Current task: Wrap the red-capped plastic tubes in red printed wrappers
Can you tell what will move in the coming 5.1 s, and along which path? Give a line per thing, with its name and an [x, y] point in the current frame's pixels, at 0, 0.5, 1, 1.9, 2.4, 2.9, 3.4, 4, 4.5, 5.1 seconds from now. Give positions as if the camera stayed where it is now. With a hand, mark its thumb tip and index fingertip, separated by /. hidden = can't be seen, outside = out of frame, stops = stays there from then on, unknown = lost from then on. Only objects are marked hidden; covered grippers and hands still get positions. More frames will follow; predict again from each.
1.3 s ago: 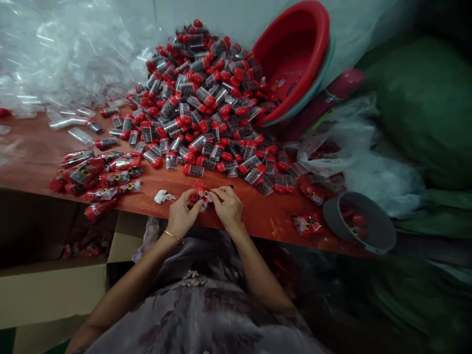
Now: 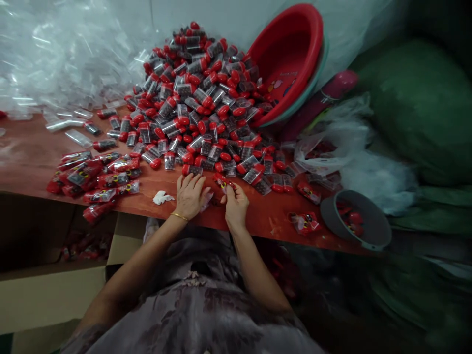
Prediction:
red printed wrapper: [223, 183] [206, 187] [181, 178] [201, 188] [200, 188] [194, 189] [196, 193] [210, 212] [211, 203] [208, 203]
red-capped plastic tube: [253, 173] [253, 173] [253, 173] [253, 173] [249, 182] [245, 190] [247, 204] [228, 229] [226, 216] [221, 215]
left hand: [209, 189]/[206, 179] [196, 187]/[196, 197] [189, 178]/[186, 190] [210, 189]/[208, 190] [209, 190]/[204, 196] [202, 190]/[197, 198] [202, 196]/[199, 202] [212, 204]/[211, 204] [220, 211]/[216, 206] [220, 207]/[220, 206]
right hand: [228, 186]/[225, 185] [212, 191]/[210, 191] [185, 209]/[183, 212] [216, 192]/[211, 191] [235, 174]/[239, 170] [251, 195]/[248, 191] [245, 208]/[251, 201] [230, 232]/[228, 228] [224, 220]/[222, 218] [217, 219]/[214, 216]

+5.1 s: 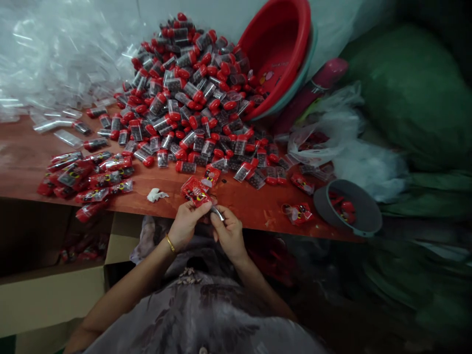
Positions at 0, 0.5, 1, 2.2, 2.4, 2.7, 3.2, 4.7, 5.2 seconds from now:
red printed wrapper: [211, 176] [211, 176] [211, 176] [211, 176] [211, 176] [207, 181] [211, 190] [209, 200] [208, 196]
red-capped plastic tube: [243, 171] [243, 171] [243, 171] [241, 175] [240, 179] [241, 182] [241, 182] [225, 212] [221, 206]
left hand: [212, 201]/[213, 200] [216, 203]/[219, 201] [209, 199]/[211, 202] [202, 191]/[196, 180] [200, 191]/[195, 180] [201, 189]/[195, 176] [213, 187]/[212, 195] [210, 190]/[207, 193] [220, 200]/[218, 200]
right hand: [211, 214]/[208, 211] [213, 213]/[207, 210] [209, 213]/[206, 207] [227, 193]/[229, 187] [219, 184]/[226, 182] [211, 176]/[213, 179] [211, 193]/[208, 201] [224, 214]/[224, 212] [220, 210]/[218, 208]

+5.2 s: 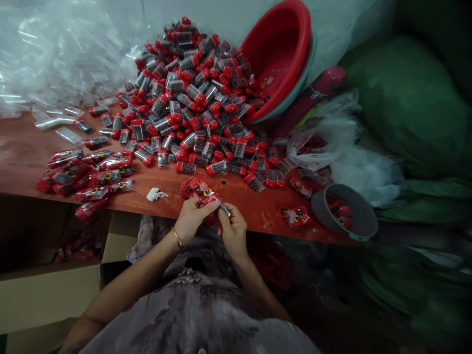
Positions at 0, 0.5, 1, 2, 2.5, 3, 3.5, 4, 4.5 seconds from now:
red printed wrapper: [207, 197] [206, 197] [202, 193] [166, 188] hidden hidden hidden hidden hidden
red-capped plastic tube: [221, 206] [217, 209] [214, 203] [171, 193] hidden hidden hidden hidden hidden
red printed wrapper: hidden hidden hidden hidden hidden hidden hidden [195, 184] [211, 189]
red-capped plastic tube: [254, 182] [254, 182] [254, 182] [254, 182] [253, 180] [245, 188] stops
left hand: [220, 201]/[217, 201] [221, 204]/[223, 200] [211, 197]/[216, 198] [173, 187]/[174, 189] [175, 180]/[171, 172] [163, 189]/[157, 182] [190, 190]/[185, 182] [199, 188]/[198, 185] [213, 191]/[212, 194]
right hand: [219, 210]/[217, 209] [216, 211]/[211, 209] [211, 209]/[208, 207] [203, 207]/[206, 210] [253, 186]/[258, 178] [245, 192]/[248, 185] [244, 192]/[248, 186] [233, 196]/[233, 187] [219, 194]/[214, 203]

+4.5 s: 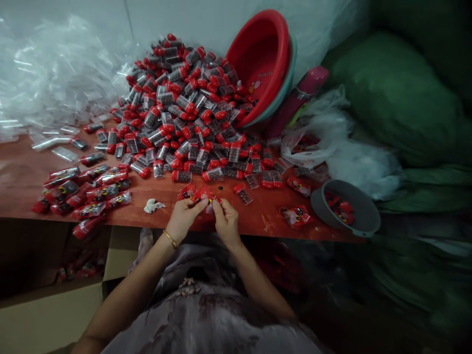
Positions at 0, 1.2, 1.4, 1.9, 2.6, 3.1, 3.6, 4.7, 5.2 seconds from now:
red printed wrapper: [206, 197] [208, 212] [210, 213] [210, 198] [209, 197] [207, 202] [204, 203] [202, 198] [202, 191]
red-capped plastic tube: [243, 195] [221, 227] [221, 225] [221, 217] [217, 215] [215, 216] [212, 215] [211, 211] [207, 205]
left hand: [209, 199]/[209, 201] [209, 203]/[210, 208] [210, 204]/[211, 208] [219, 211]/[215, 212] [218, 209]/[215, 210] [217, 208]/[218, 210] [221, 209]/[220, 210] [214, 201]/[217, 205] [207, 200]/[216, 208]
right hand: [215, 201]/[212, 211] [224, 220]/[217, 225] [225, 219]/[218, 223] [227, 216]/[219, 214] [225, 216]/[220, 211] [221, 216]/[219, 210] [220, 214]/[216, 214] [215, 215]/[211, 216] [213, 211]/[208, 214]

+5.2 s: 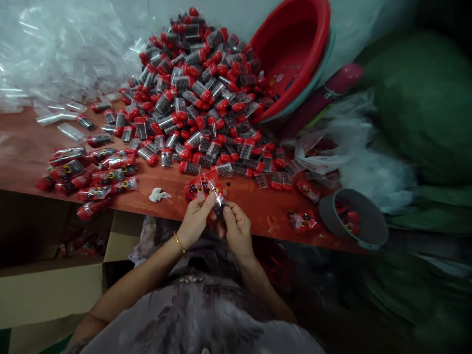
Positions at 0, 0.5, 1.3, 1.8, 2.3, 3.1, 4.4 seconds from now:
red printed wrapper: [212, 185] [204, 195] hidden hidden hidden hidden hidden
red printed wrapper: hidden hidden hidden [196, 182] [208, 180] [199, 185] [212, 196]
red-capped plastic tube: [222, 170] [222, 170] [220, 170] [231, 192] [236, 195] [231, 195] [220, 210]
left hand: [219, 196]/[225, 204] [215, 195]/[222, 200] [94, 153]/[122, 150] [201, 190]/[201, 185] [206, 190]/[202, 178] [205, 185]/[198, 190] [212, 196]/[210, 201]
right hand: [223, 207]/[216, 209] [217, 211]/[211, 210] [217, 177]/[218, 165] [227, 195]/[231, 187] [214, 187]/[207, 192] [232, 200]/[237, 190] [231, 210]/[223, 221]

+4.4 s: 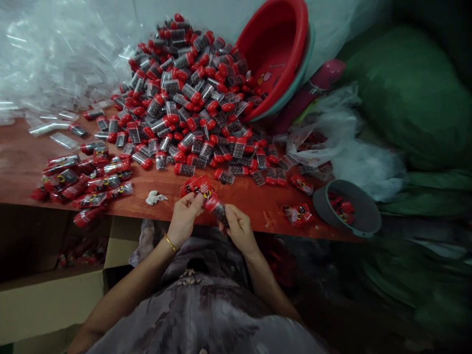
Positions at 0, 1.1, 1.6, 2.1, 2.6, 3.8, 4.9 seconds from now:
red printed wrapper: [207, 196] [211, 197] [207, 196] [227, 196] [241, 202] hidden hidden
red-capped plastic tube: [216, 208] [219, 209] [214, 209] [237, 210] [251, 211] hidden hidden
left hand: [207, 195]/[206, 200] [224, 206]/[223, 212] [220, 202]/[218, 214] [242, 205]/[236, 214] [259, 207]/[254, 214] [181, 198]/[180, 191] [192, 182]/[190, 177]
right hand: [226, 207]/[220, 219] [229, 206]/[222, 206] [222, 205]/[214, 208] [242, 207]/[234, 209] [246, 213]/[248, 217] [189, 205]/[192, 189] [196, 195]/[202, 191]

